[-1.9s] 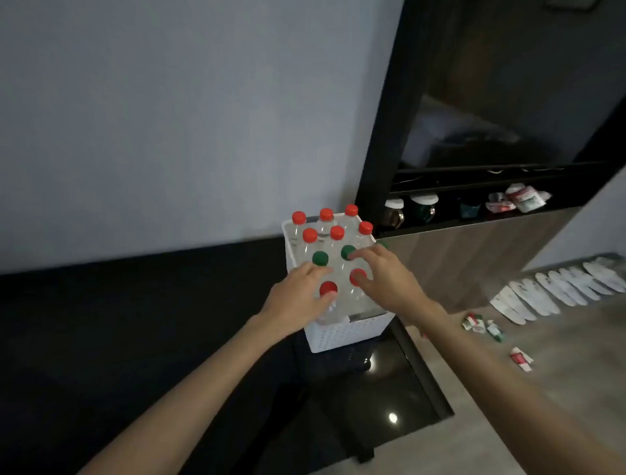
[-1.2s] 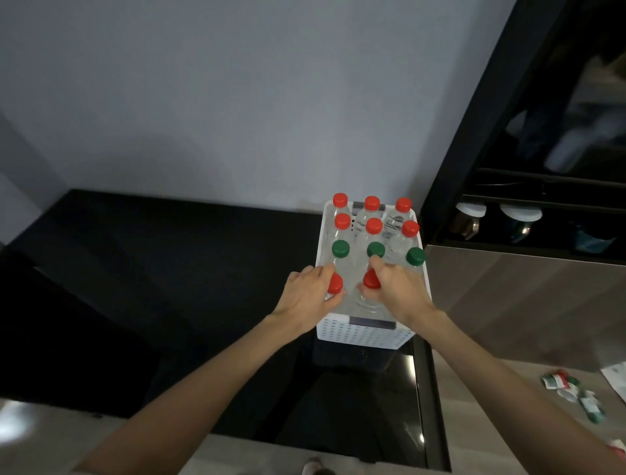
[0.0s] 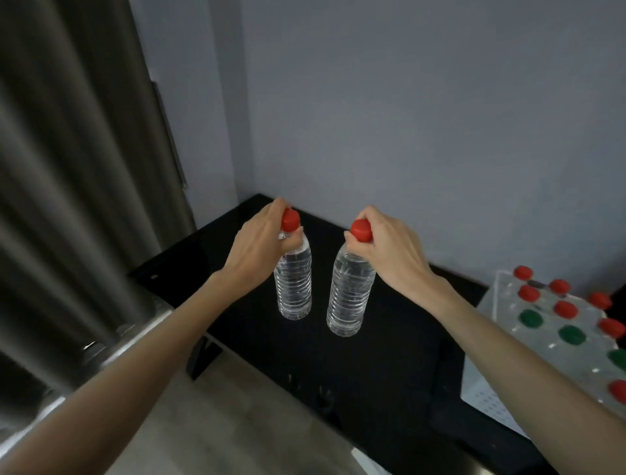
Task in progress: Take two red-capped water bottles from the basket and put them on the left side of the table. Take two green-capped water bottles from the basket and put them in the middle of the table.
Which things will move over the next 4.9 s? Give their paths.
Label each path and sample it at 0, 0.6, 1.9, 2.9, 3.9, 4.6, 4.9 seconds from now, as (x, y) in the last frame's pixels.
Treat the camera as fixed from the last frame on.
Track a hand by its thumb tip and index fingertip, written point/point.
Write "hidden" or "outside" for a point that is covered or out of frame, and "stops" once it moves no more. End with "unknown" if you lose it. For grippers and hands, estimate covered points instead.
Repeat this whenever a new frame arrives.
red-capped water bottle: (292, 269) (166, 250) (257, 173) (263, 187) stops
red-capped water bottle: (351, 281) (226, 249) (273, 182) (280, 193) stops
left hand: (303, 230)/(291, 221) (169, 216)/(161, 211) (259, 157)/(257, 153) (261, 155)/(267, 145) (392, 235)/(411, 212) (531, 310)/(544, 291) (537, 333)/(546, 314)
right hand: (342, 234)/(359, 231) (212, 218)/(229, 211) (270, 162)/(277, 160) (276, 162)/(286, 153) (417, 277)/(435, 261) (568, 329)/(584, 314) (560, 337)/(572, 329)

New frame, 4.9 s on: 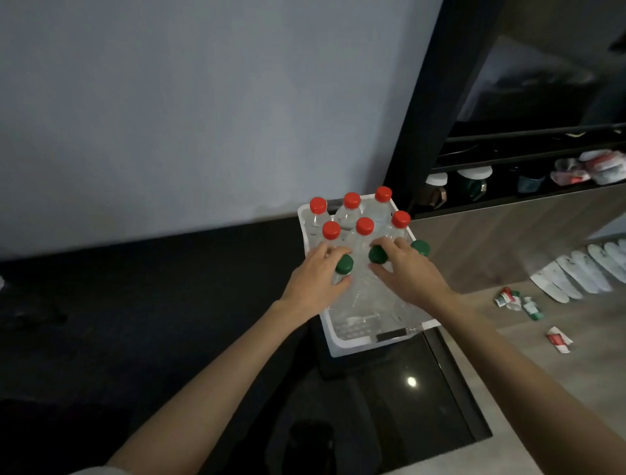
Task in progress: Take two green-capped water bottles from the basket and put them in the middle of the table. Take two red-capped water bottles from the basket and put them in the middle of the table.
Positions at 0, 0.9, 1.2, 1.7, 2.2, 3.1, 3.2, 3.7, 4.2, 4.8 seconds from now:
green-capped water bottle: (341, 284) (327, 255) (237, 258) (118, 340) (110, 348) (103, 347) stops
green-capped water bottle: (373, 276) (372, 236) (294, 222) (160, 307) (150, 309) (163, 299) stops
red-capped water bottle: (331, 240) (331, 240) (331, 240) (331, 240) (331, 240) (331, 240) (331, 240) (331, 240) (335, 267) (309, 246)
red-capped water bottle: (361, 243) (361, 243) (361, 243) (361, 243) (361, 243) (361, 243) (361, 243) (361, 243) (368, 260) (346, 215)
left hand: (352, 276)/(350, 248) (326, 228)/(315, 213) (222, 222)/(210, 205) (108, 324)/(98, 305) (94, 328)/(81, 313) (283, 231)/(282, 206) (319, 231)/(315, 204) (344, 246)/(337, 229) (342, 250)/(329, 244) (296, 201)/(278, 199)
right hand: (369, 264)/(375, 246) (356, 210)/(362, 190) (287, 171)/(300, 154) (143, 282)/(151, 266) (128, 291)/(130, 274) (333, 224)/(324, 208) (356, 227)/(348, 209) (358, 244)/(360, 226) (358, 245)/(366, 237) (329, 181)/(333, 166)

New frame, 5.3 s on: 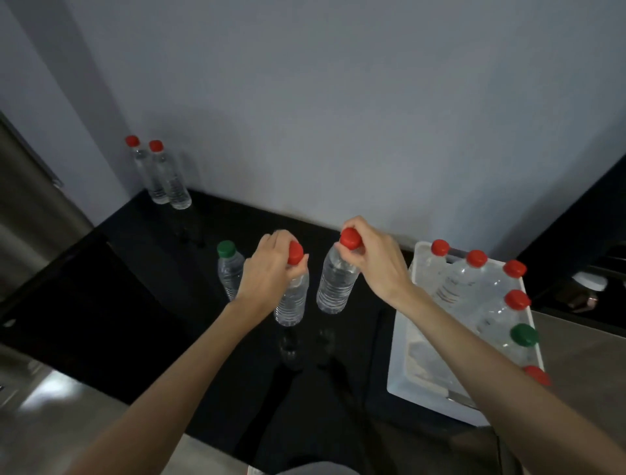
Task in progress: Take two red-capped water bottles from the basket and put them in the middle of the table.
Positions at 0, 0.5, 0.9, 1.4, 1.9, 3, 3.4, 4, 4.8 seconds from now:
red-capped water bottle: (292, 287) (264, 294) (268, 298) (265, 284) stops
red-capped water bottle: (338, 274) (305, 285) (307, 285) (311, 279) stops
red-capped water bottle: (430, 268) (430, 268) (430, 268) (430, 268) (434, 275) (447, 267) (395, 235) (293, 306) (292, 313)
red-capped water bottle: (499, 317) (499, 317) (499, 317) (499, 317) (494, 312) (488, 300) (446, 228) (349, 275) (335, 270)
left hand: (308, 256)/(296, 247) (271, 273)/(264, 265) (275, 270)/(268, 256) (401, 243)/(402, 219) (449, 259)/(456, 239) (467, 246)/(460, 233) (411, 198)/(407, 180) (302, 287)/(299, 274) (297, 287)/(294, 262)
right hand: (335, 246)/(345, 236) (299, 268)/(303, 254) (305, 264)/(301, 244) (439, 254)/(439, 235) (507, 297)/(516, 280) (500, 266)/(510, 268) (468, 191)/(482, 183) (343, 250)/(351, 245) (341, 250)/(342, 232)

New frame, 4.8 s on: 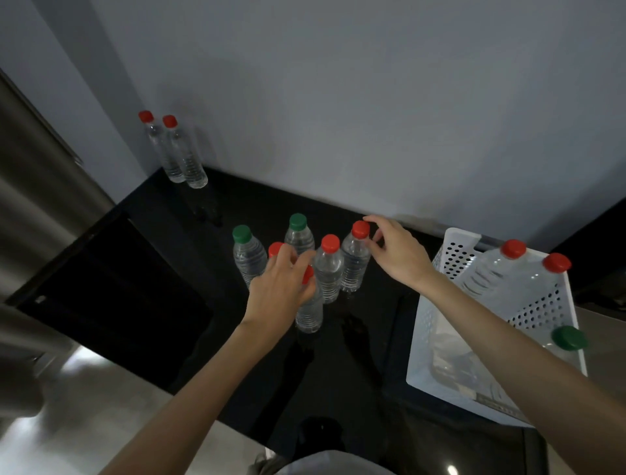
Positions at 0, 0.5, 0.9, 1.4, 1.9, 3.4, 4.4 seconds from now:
red-capped water bottle: (490, 271) (490, 271) (495, 272) (483, 280) (466, 280) (247, 313) (242, 305)
red-capped water bottle: (531, 285) (530, 284) (529, 283) (522, 296) (535, 292) (342, 310) (351, 301)
left hand: (315, 277)/(312, 250) (462, 252)/(463, 219) (517, 262)/(531, 237) (512, 266)/(503, 254) (498, 256)/(492, 243) (252, 303)/(244, 288) (464, 296)/(475, 256)
right hand: (363, 238)/(364, 217) (507, 249)/(506, 232) (550, 270)/(553, 246) (525, 279)/(539, 272) (540, 265)/(552, 261) (338, 293)/(344, 284) (538, 336)/(532, 316)

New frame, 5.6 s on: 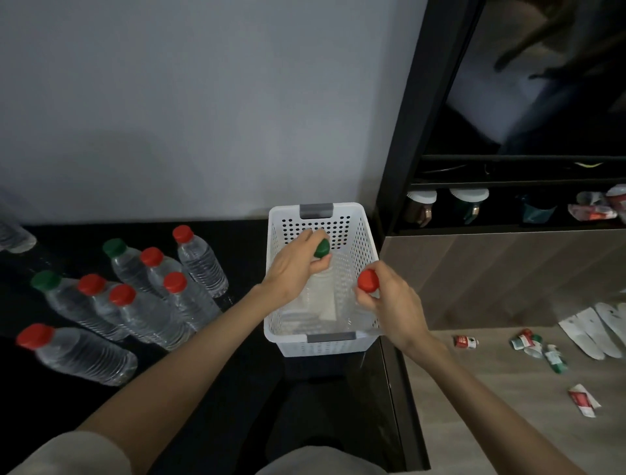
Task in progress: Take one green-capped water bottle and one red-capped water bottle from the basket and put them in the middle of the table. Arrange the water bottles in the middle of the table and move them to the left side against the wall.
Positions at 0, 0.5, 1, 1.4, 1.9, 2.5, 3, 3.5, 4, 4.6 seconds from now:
green-capped water bottle: (75, 305) (75, 305) (75, 305) (75, 305) (75, 305) (75, 305) (75, 305) (75, 305) (73, 309) outside
red-capped water bottle: (110, 305) (110, 305) (110, 305) (110, 305) (110, 305) (110, 305) (110, 305) (110, 305) (107, 303) (6, 259)
green-capped water bottle: (315, 274) (228, 209) (116, 336) (126, 376) stops
red-capped water bottle: (364, 306) (293, 231) (161, 313) (167, 353) (170, 354) (174, 350) stops
left hand: (331, 256)/(327, 248) (200, 164)/(192, 160) (72, 301)/(60, 294) (104, 362)/(97, 353) (97, 364)/(93, 345) outside outside outside (53, 292)/(58, 277) outside
right hand: (351, 288)/(363, 281) (274, 198)/(286, 181) (127, 284)/(134, 271) (140, 343)/(149, 328) (145, 344)/(154, 319) (17, 364)/(17, 328) outside (60, 289)/(79, 272) (83, 288)/(100, 263) outside

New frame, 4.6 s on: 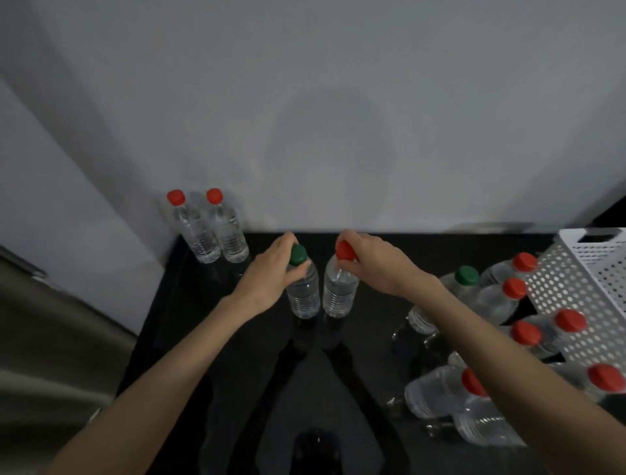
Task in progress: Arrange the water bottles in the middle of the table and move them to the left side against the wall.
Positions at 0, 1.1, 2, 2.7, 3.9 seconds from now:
red-capped water bottle: (195, 229) (195, 229) (189, 221) (181, 206) (162, 203)
red-capped water bottle: (227, 228) (227, 228) (215, 221) (205, 205) (187, 201)
green-capped water bottle: (303, 284) (197, 275) stops
red-capped water bottle: (340, 282) (229, 266) (232, 261) (232, 261) (229, 229)
left hand: (311, 261)/(298, 256) (192, 257)/(185, 243) (183, 200)/(181, 192) (180, 186)/(174, 173) (195, 262)/(199, 243)
right hand: (333, 260)/(339, 245) (209, 221)/(222, 229) (197, 197)/(205, 189) (195, 183)/(197, 163) (215, 206)/(223, 195)

